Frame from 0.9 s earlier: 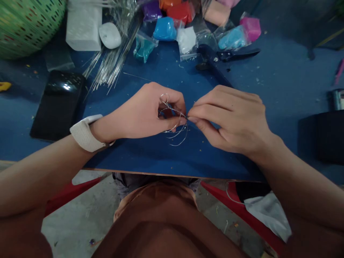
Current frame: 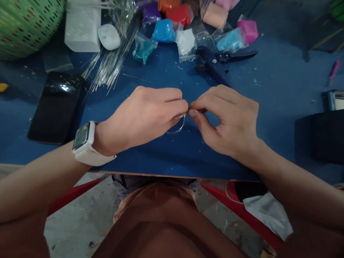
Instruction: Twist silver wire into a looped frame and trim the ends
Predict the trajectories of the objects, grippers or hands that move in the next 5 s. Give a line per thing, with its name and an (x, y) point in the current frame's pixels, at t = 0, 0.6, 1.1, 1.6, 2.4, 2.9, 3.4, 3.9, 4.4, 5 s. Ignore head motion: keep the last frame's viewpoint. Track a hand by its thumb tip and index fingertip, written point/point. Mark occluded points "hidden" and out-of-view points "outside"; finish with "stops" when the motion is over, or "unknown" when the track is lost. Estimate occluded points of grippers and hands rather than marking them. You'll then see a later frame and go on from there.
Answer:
looped silver wire frame: (176, 120) (171, 118) (170, 124) (173, 115) (176, 108) stops
left hand: (179, 108)/(173, 118) (182, 114)/(180, 120) (184, 122)/(180, 130) (166, 97)/(177, 91) (171, 96)/(178, 93) (170, 97)/(178, 98) (168, 96)/(176, 97) (148, 73)/(158, 67) (139, 74)/(141, 50) (125, 68)/(128, 72)
right hand: (192, 107)/(189, 118) (187, 108)/(184, 118) (188, 118)/(178, 119) (186, 114)/(186, 113) (194, 108)/(185, 105) (192, 108)/(187, 107) (193, 110)/(187, 108) (197, 102)/(189, 101) (201, 92)/(196, 90) (204, 91)/(201, 88)

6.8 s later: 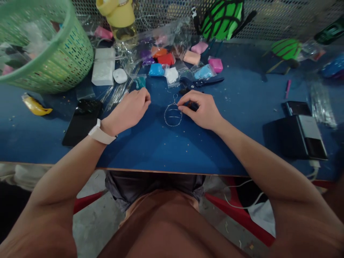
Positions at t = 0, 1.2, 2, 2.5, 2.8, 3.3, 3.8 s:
looped silver wire frame: (173, 114) (176, 108) (172, 112) (176, 114) (175, 115) (173, 117) (181, 122)
left hand: (148, 102)/(149, 105) (174, 94)/(171, 106) (175, 101)/(167, 112) (176, 103)/(167, 113) (176, 102)/(166, 113) (176, 103)/(163, 114) (180, 109)/(159, 122)
right hand: (179, 106)/(177, 108) (179, 104)/(184, 101) (180, 114)/(182, 110) (184, 112)/(185, 107) (185, 112)/(185, 107) (183, 113)/(182, 114) (186, 112)/(188, 111)

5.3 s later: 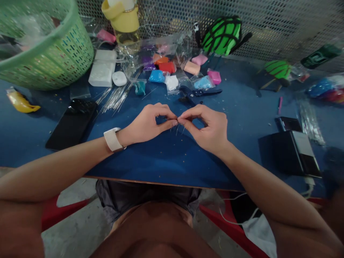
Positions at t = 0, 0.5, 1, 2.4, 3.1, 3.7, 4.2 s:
looped silver wire frame: (175, 125) (175, 117) (170, 113) (157, 107) (156, 107) (157, 105) (159, 105)
dark blue cutters: (195, 95) (195, 95) (197, 99) (185, 104) (181, 106) (181, 104) (186, 102)
left hand: (178, 122)/(177, 126) (175, 111)/(174, 117) (170, 104)/(169, 111) (164, 99)/(160, 108) (161, 101)/(158, 110) (162, 99)/(158, 109) (163, 95)/(160, 105)
right hand: (179, 119)/(178, 121) (193, 111)/(197, 92) (196, 113)/(201, 94) (192, 114)/(189, 91) (186, 112)/(188, 97) (189, 114)/(187, 97) (185, 105)/(192, 97)

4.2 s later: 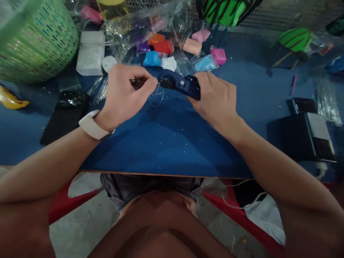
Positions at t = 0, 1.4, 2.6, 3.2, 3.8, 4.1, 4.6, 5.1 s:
looped silver wire frame: (154, 92) (151, 87) (150, 85) (157, 86) (158, 88) (157, 88) (158, 91) (160, 94)
dark blue cutters: (184, 85) (184, 89) (181, 99) (190, 87) (194, 85) (193, 86) (192, 92) (190, 100)
left hand: (158, 79)/(156, 91) (168, 66)/(144, 86) (163, 66)/(143, 85) (166, 75)/(156, 86) (168, 82)/(163, 82) (168, 83)/(162, 80) (168, 83)/(163, 82) (172, 82)/(162, 89)
right hand: (185, 90)/(192, 81) (182, 94)/(193, 84) (175, 105)/(186, 110) (185, 94)/(194, 83) (188, 95)/(192, 80) (187, 98)/(190, 80) (185, 101)/(186, 87) (181, 111)/(182, 102)

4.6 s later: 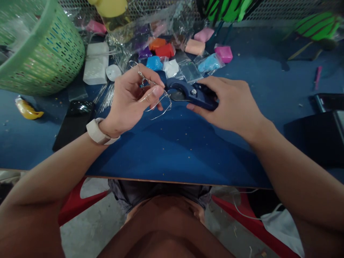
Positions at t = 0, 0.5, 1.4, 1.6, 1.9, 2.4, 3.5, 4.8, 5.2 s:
looped silver wire frame: (157, 97) (159, 101) (159, 102) (159, 103) (159, 103) (158, 98) (152, 94) (152, 89) (151, 88)
dark blue cutters: (195, 95) (193, 103) (196, 104) (195, 105) (195, 108) (202, 92) (194, 101) (193, 94) (191, 99)
left hand: (167, 90)/(162, 88) (170, 89)/(161, 95) (167, 94)/(165, 95) (168, 94)/(167, 95) (169, 95)/(165, 96) (164, 92)/(160, 87) (159, 85)/(158, 85) (164, 86)/(158, 85) (161, 84)/(155, 82)
right hand: (187, 105)/(189, 90) (184, 115)/(185, 106) (186, 117)/(191, 112) (186, 119)/(191, 114) (186, 120)/(194, 118) (188, 110)/(196, 105) (184, 114)/(200, 116) (187, 108)/(198, 99) (181, 112)/(193, 107)

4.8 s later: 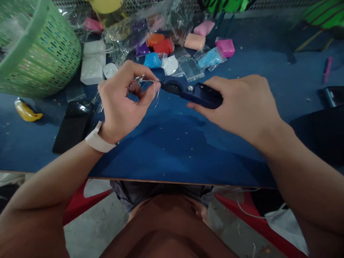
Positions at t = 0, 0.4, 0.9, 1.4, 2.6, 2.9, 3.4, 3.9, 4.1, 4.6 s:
looped silver wire frame: (150, 87) (148, 86) (148, 93) (150, 98) (151, 93) stops
dark blue cutters: (193, 92) (191, 97) (190, 98) (189, 101) (189, 101) (189, 101) (189, 101) (189, 97) stops
left hand: (162, 84)/(156, 83) (159, 82)/(152, 80) (154, 85)/(150, 82) (153, 93)/(155, 84) (154, 86)/(159, 84) (156, 87)/(158, 84) (156, 86)/(157, 85) (154, 84)/(155, 82) (154, 84)/(156, 81) (151, 85)/(158, 83)
right hand: (187, 106)/(199, 96) (181, 110)/(193, 105) (181, 111)/(191, 109) (178, 113)/(201, 117) (179, 113)/(204, 117) (180, 113)/(204, 118) (179, 114)/(201, 118) (179, 109)/(210, 113) (180, 110)/(200, 112) (180, 111)/(196, 114)

